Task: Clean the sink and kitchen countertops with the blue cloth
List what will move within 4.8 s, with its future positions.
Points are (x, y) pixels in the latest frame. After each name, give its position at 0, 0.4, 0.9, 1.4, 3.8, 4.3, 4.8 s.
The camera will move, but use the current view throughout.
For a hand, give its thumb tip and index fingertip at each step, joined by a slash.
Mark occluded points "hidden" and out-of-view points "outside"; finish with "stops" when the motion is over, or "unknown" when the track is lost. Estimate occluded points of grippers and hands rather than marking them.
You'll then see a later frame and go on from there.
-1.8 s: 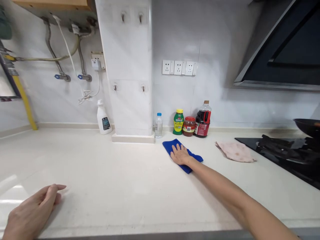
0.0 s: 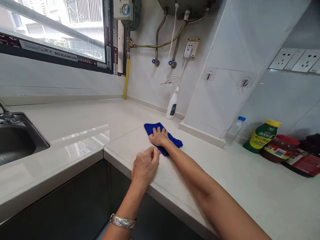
blue cloth: (162, 138) (138, 143) (173, 169) outside hidden outside (256, 234)
left hand: (155, 150)/(159, 156) (154, 150)/(155, 160) (147, 155)/(151, 160) (155, 153)/(153, 157) unknown
right hand: (151, 135)/(154, 130) (132, 152)/(127, 141) (163, 179)/(155, 161) outside/(246, 219) unknown

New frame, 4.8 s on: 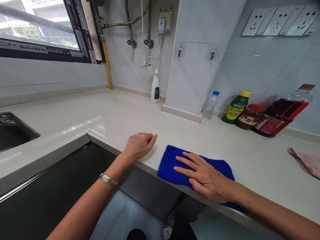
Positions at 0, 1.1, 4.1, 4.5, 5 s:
blue cloth: (197, 175) (171, 156) (179, 126) (176, 126) (182, 148)
right hand: (191, 182)/(175, 171) (164, 164)/(156, 152) (171, 125)/(170, 119) (167, 124)/(167, 118) (172, 152)/(167, 139)

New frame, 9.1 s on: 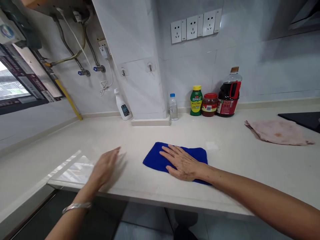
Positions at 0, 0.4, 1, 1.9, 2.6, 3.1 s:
blue cloth: (177, 161) (174, 158) (149, 143) (135, 185) (163, 190) (125, 186)
left hand: (117, 155)/(121, 151) (85, 164)/(99, 166) (91, 163)/(104, 167) (86, 165)/(97, 169) (93, 164)/(101, 170) (92, 164)/(101, 169)
right hand: (166, 170)/(160, 155) (161, 164)/(154, 156) (134, 145)/(136, 137) (121, 206)/(112, 190) (167, 214)/(133, 203) (117, 206)/(98, 197)

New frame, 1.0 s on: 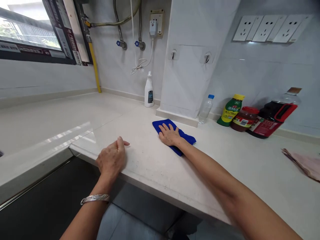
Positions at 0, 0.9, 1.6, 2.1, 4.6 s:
blue cloth: (174, 136) (169, 178) (197, 193) (155, 176) (193, 186)
left hand: (119, 139)/(127, 146) (114, 139)/(119, 146) (121, 140)/(124, 148) stops
right hand: (159, 133)/(160, 126) (155, 198)/(142, 175) (194, 220)/(163, 197) (144, 194)/(125, 178) (196, 202)/(178, 183)

